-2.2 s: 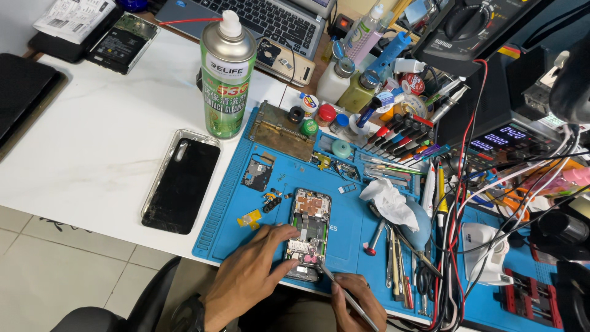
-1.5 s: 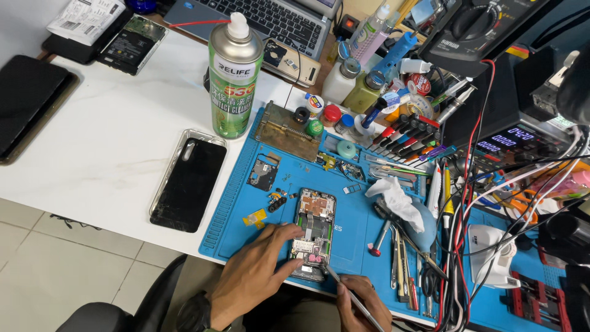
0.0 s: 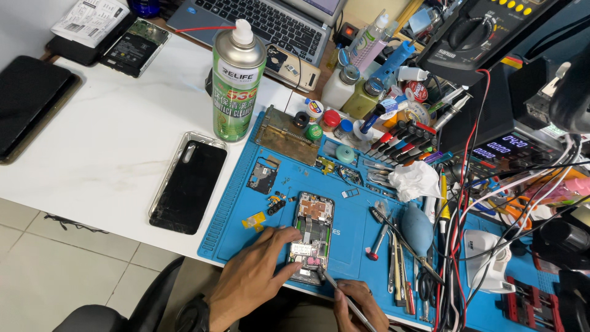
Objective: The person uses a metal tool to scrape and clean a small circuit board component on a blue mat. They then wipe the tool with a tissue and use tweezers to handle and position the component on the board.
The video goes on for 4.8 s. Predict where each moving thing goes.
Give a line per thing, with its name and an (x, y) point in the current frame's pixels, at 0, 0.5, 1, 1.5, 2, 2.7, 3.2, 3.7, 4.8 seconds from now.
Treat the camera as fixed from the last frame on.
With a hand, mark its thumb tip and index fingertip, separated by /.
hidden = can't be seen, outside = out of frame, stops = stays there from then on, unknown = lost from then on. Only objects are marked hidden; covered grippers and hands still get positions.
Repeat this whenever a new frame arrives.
silver metal craft knife: (349, 303) (352, 304) (352, 305) (353, 304) (350, 303) (352, 304) (351, 300) (343, 297) (337, 290)
left hand: (300, 265)/(300, 238) (300, 265)/(301, 237) (299, 265)/(303, 238) (299, 266)/(302, 238) (301, 269)/(302, 236) (300, 270)/(298, 237) (309, 281)/(300, 241) (304, 280)/(305, 223) (300, 287)/(304, 233)
right hand: (338, 290)/(336, 284) (339, 289)/(338, 285) (340, 292)/(340, 288) (340, 291)/(340, 287) (338, 289)/(338, 285) (338, 290)/(338, 286) (338, 286)/(340, 280) (329, 284)/(331, 275) (328, 282)/(329, 273)

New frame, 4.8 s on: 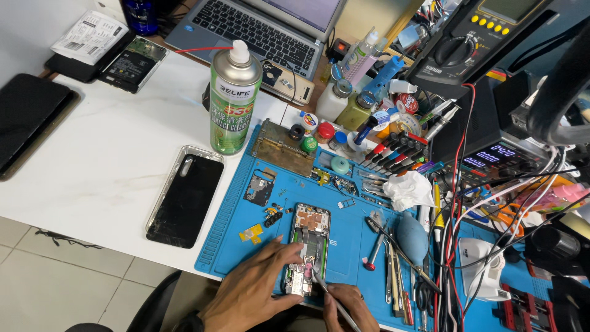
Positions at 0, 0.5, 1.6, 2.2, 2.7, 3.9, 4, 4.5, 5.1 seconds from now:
silver metal craft knife: (336, 302) (337, 304) (342, 307) (339, 306) (340, 306) (348, 305) stops
left hand: (298, 300)/(301, 246) (299, 302)/(300, 249) (300, 301)/(301, 250) (301, 302)/(301, 251) (301, 303)/(301, 251) (309, 312)/(308, 254) stops

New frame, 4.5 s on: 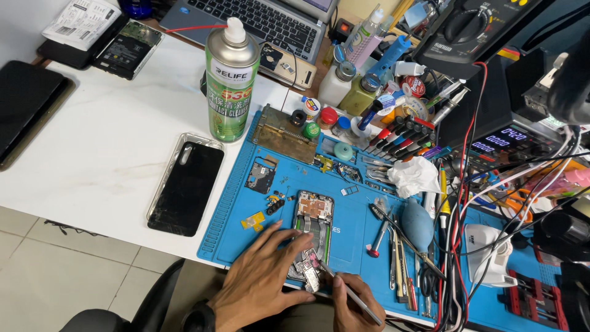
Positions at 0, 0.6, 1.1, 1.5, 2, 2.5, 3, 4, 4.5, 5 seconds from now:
left hand: (311, 300)/(312, 236) (311, 300)/(312, 238) (312, 299)/(312, 238) (312, 300)/(312, 238) (312, 300)/(311, 240) (312, 298)/(312, 240) (312, 299)/(312, 240) (310, 292)/(316, 230) (314, 283)/(318, 235) (312, 281)/(315, 235)

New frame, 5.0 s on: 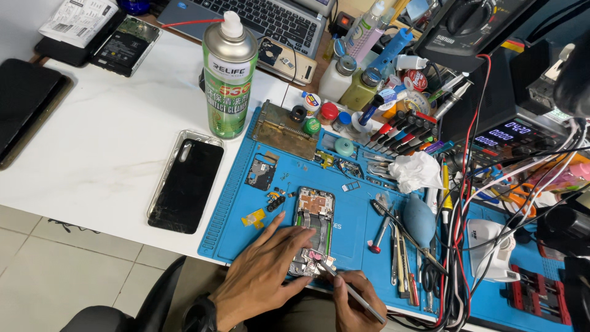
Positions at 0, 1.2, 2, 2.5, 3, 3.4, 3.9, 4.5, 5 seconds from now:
silver metal craft knife: (351, 291) (368, 298) (460, 316) (474, 323) (354, 307) (246, 287) (241, 294) (273, 300) (345, 318)
crumpled white tissue: (416, 172) (416, 172) (416, 172) (435, 178) (215, 226) (215, 246) (224, 254) (226, 253) (233, 241)
left hand: (313, 277)/(316, 231) (315, 278)/(317, 234) (394, 208)/(402, 185) (418, 179)/(424, 183) (222, 242)/(223, 235) (211, 258)/(216, 247) (208, 255)/(229, 242) (215, 254)/(221, 246) (223, 246)/(225, 238)
right hand: (338, 277)/(337, 276) (358, 286)/(358, 282) (451, 294)/(457, 288) (465, 304)/(471, 295) (336, 292)/(342, 289) (240, 284)/(233, 275) (234, 292)/(227, 282) (258, 297)/(257, 287) (334, 307)/(331, 297)

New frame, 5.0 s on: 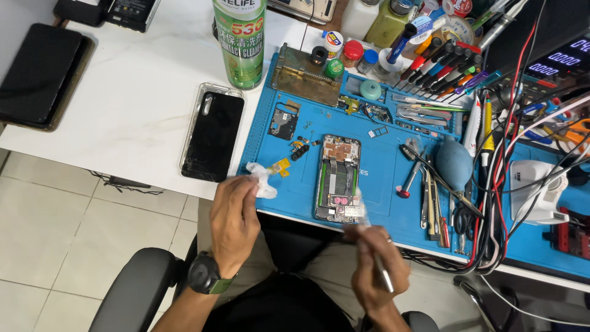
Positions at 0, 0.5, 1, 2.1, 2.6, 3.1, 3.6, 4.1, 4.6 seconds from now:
silver metal craft knife: (375, 251) (401, 201) (395, 199) (417, 245) (379, 286) (372, 286) stops
small circuit board with pink paste: (347, 208) (347, 208) (348, 206) (342, 215) (353, 228) (352, 231) (352, 234) (355, 236) (357, 239)
left hand: (253, 189)/(255, 181) (345, 228)/(339, 179) (344, 220)/(346, 179) (321, 229)/(350, 186) (334, 250)/(354, 201) (330, 261)/(351, 209) (329, 263)/(351, 210) (331, 265)/(352, 212) (333, 269)/(357, 217)
right hand: (364, 241)/(361, 232) (376, 216)/(385, 192) (372, 214)/(379, 194) (357, 263)/(414, 223) (381, 311)/(388, 281) (379, 308)/(376, 279) (377, 308)/(376, 287) (378, 302)/(372, 284) (378, 305)/(376, 289)

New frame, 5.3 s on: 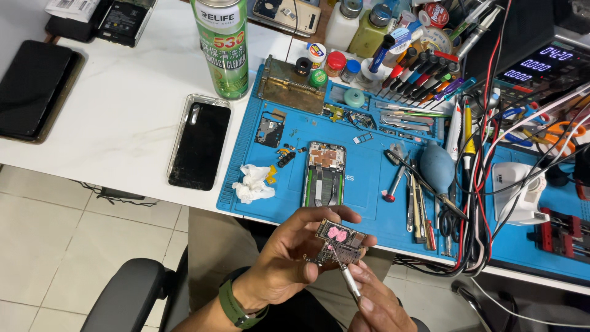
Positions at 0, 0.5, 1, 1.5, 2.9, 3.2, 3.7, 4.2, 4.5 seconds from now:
silver metal craft knife: (356, 292) (355, 293) (355, 292) (355, 292) (379, 304) (417, 292) (398, 291) (391, 289) (391, 288)
small circuit board with pink paste: (338, 244) (336, 244) (338, 245) (337, 244) (333, 244) (319, 247) stops
left hand: (312, 271)/(335, 220) (309, 271)/(334, 220) (311, 272)/(337, 221) (311, 271)/(336, 220) (304, 260)/(335, 216) (293, 234)/(343, 222) (293, 234)/(348, 227) (295, 239)/(348, 227) (296, 240)/(349, 227)
right hand: (364, 315)/(363, 298) (363, 322)/(362, 300) (364, 318)/(363, 298) (366, 309)/(364, 296) (390, 314)/(373, 295) (434, 305)/(424, 291) (408, 291)/(391, 278) (400, 291)/(387, 277) (402, 291)/(388, 279)

